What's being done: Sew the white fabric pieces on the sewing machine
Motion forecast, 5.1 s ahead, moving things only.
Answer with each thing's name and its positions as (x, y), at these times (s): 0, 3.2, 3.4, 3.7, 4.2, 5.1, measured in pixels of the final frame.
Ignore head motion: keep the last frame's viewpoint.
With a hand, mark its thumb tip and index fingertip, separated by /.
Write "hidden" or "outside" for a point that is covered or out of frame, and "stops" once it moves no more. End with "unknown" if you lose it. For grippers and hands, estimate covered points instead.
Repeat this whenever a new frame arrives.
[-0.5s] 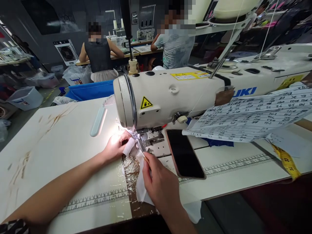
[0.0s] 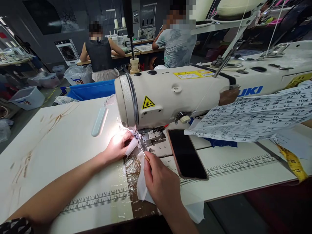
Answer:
wooden-handled awl: (146, 157) hidden hidden (160, 181) (153, 169) (152, 168)
white fabric piece: (143, 175) (148, 191) (147, 189) (145, 186) (141, 181) (139, 173)
left hand: (136, 141)/(134, 144) (134, 149)/(137, 152) (133, 148)/(137, 150) (133, 149)/(137, 149) (132, 147)/(137, 144) (132, 149)/(135, 146)

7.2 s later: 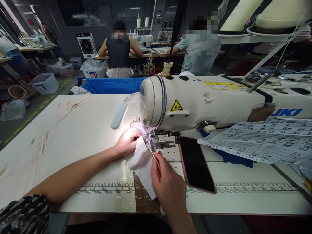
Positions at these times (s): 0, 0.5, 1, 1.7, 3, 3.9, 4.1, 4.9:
wooden-handled awl: (155, 158) (154, 157) (154, 157) (154, 154) hidden (160, 181) (159, 180) (153, 168)
white fabric piece: (142, 159) (141, 158) (142, 160) (142, 159) (147, 174) (149, 169) (149, 167) (142, 159)
left hand: (146, 140)/(143, 143) (146, 139)/(143, 143) (143, 138)/(143, 141) (137, 140)/(143, 144) (144, 156)/(148, 147) (146, 164)/(150, 150) (146, 166)/(150, 151) (141, 150)/(145, 147)

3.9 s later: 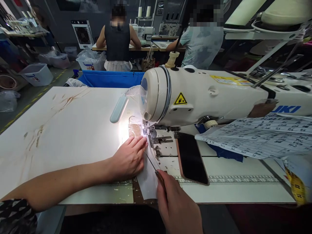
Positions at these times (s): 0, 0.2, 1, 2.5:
wooden-handled awl: (158, 174) (156, 173) (151, 162) (173, 172)
white fabric piece: (147, 162) (147, 160) (140, 154) (134, 127)
left hand: (144, 158)/(148, 144) (144, 160)/(148, 146) (140, 145)/(143, 141) (146, 156)/(145, 150)
right hand: (160, 183)/(157, 171) (159, 181)/(155, 170) (155, 165)/(149, 159) (167, 172)/(167, 166)

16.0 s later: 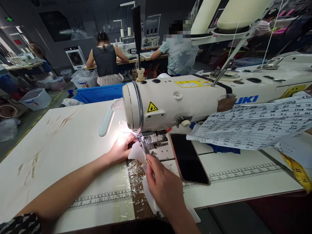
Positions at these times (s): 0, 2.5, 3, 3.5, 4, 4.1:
wooden-handled awl: (148, 161) hidden hidden (163, 188) (158, 176) (157, 174)
white fabric piece: (146, 179) (155, 186) (156, 187) (153, 187) (150, 185) (148, 183)
left hand: (139, 147)/(137, 146) (131, 157)/(142, 148) (135, 157)/(141, 152) (135, 152)/(140, 153) (135, 150)/(139, 151) (135, 149)/(138, 150)

